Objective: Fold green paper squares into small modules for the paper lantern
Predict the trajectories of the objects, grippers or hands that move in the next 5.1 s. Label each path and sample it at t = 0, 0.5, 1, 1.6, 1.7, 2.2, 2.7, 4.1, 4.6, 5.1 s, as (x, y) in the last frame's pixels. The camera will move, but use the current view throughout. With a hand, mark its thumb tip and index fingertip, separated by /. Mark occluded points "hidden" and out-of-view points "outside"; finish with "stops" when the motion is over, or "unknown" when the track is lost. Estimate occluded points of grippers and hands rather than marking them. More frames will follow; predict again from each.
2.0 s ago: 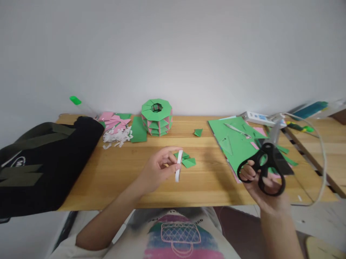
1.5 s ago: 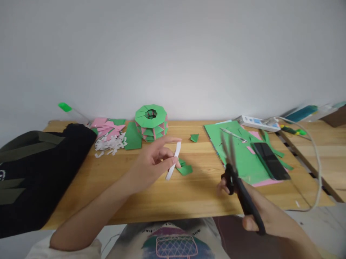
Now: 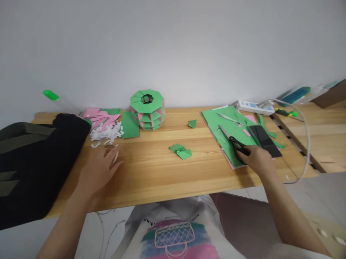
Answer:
small white piece of tape: hidden (180, 147) (187, 146) (190, 139) (190, 139) (187, 141) (184, 142) (183, 143) (181, 145) (179, 145)
left hand: (122, 158)/(124, 149) (174, 152)/(179, 147) (182, 152)/(187, 145) (175, 166)/(179, 159) (177, 170)/(180, 160) (176, 169)/(179, 161) (172, 166)/(176, 158) (172, 152)/(174, 155) (171, 152)/(175, 154) (174, 155)/(174, 156)
right hand: (238, 151)/(240, 155) (191, 153)/(189, 155) (189, 149)/(188, 152) (190, 151)/(190, 144) (190, 152)/(189, 143) (190, 153)/(186, 142) (188, 154)/(183, 142) (184, 156)/(181, 143) (185, 156)/(179, 146) (183, 157)/(178, 144)

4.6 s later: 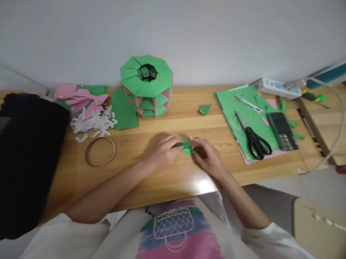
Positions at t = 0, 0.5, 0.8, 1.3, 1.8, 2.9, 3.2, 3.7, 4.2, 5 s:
small white piece of tape: (191, 138) (190, 138) (189, 136) (189, 136) (192, 139) (186, 148) stops
left hand: (180, 148)/(184, 149) (184, 150)/(182, 150) (175, 155)/(177, 153) (182, 169)/(183, 152) (182, 164)/(184, 150) (182, 163)/(186, 152) (182, 162)/(186, 152) stops
right hand: (196, 151)/(190, 139) (193, 152)/(190, 139) (193, 151)/(189, 138) (193, 151)/(190, 138) (195, 151)/(192, 141) (190, 147)/(190, 151) (189, 147)/(189, 150) (189, 148)/(192, 151) (197, 145)/(202, 152) (199, 147)/(190, 149)

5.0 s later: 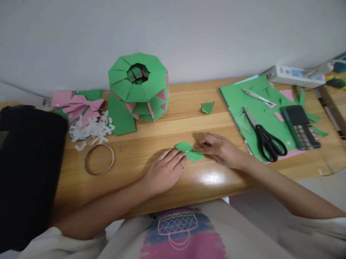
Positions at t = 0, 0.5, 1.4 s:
folded green paper module: (189, 151) (187, 151) (230, 134)
right hand: (203, 151)/(193, 153) (194, 164)/(190, 155) (251, 133)/(250, 137)

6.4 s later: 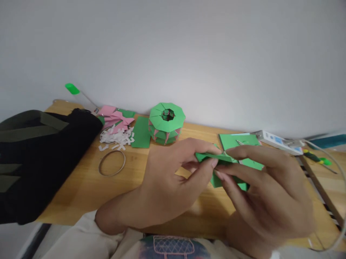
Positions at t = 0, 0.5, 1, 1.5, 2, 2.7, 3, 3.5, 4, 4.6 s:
folded green paper module: (217, 163) (215, 171) (115, 210) (87, 203) (191, 164) (214, 150) (213, 145) (213, 144) (218, 156) (214, 153)
left hand: (213, 156)/(223, 158) (206, 157)/(207, 156) (111, 200)/(111, 195) (74, 197)/(77, 189) (165, 166)/(170, 151) (205, 146)/(199, 142) (211, 148)/(199, 118) (205, 142)/(212, 138) (201, 148)/(223, 151) (209, 147)/(210, 153)

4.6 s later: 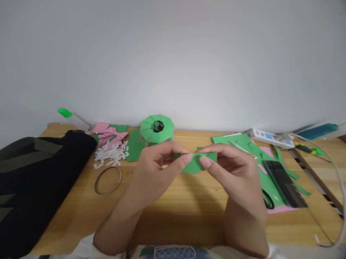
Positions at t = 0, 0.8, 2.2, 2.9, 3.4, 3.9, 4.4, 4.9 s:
folded green paper module: (195, 161) (196, 152) (191, 159) (197, 161) (194, 149) (187, 145) (201, 152) (207, 162)
left hand: (190, 156)/(191, 161) (198, 157)/(192, 149) (189, 151)/(182, 130) (194, 165)/(187, 141) (193, 160)/(188, 138) (192, 151)/(183, 134) (196, 162)/(197, 146) (186, 159)/(200, 156)
right hand: (198, 159)/(199, 154) (202, 145)/(205, 149) (202, 171)/(196, 150) (200, 174)/(200, 162) (197, 159)/(200, 137) (192, 157)/(199, 164) (202, 158)/(207, 154) (206, 164)/(204, 157)

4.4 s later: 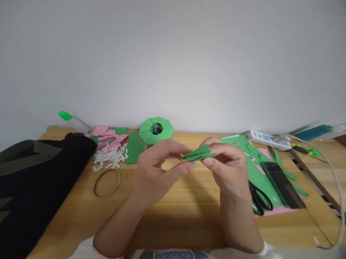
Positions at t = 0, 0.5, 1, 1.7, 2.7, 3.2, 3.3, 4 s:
folded green paper module: (198, 153) (204, 164) (197, 163) (191, 151) (188, 157) (189, 158) (189, 159) (186, 147)
left hand: (194, 164)/(194, 148) (184, 160)/(197, 158) (189, 164)/(193, 157) (191, 159)/(189, 152) (186, 156)/(187, 164) (186, 157)/(187, 166) (187, 157)/(187, 167) (187, 147)/(186, 151)
right hand: (199, 159)/(204, 155) (203, 166)/(200, 158) (199, 174)/(196, 165) (194, 158)/(197, 154) (196, 156)/(195, 161) (194, 157)/(195, 163) (194, 158)/(195, 162) (191, 148)/(191, 150)

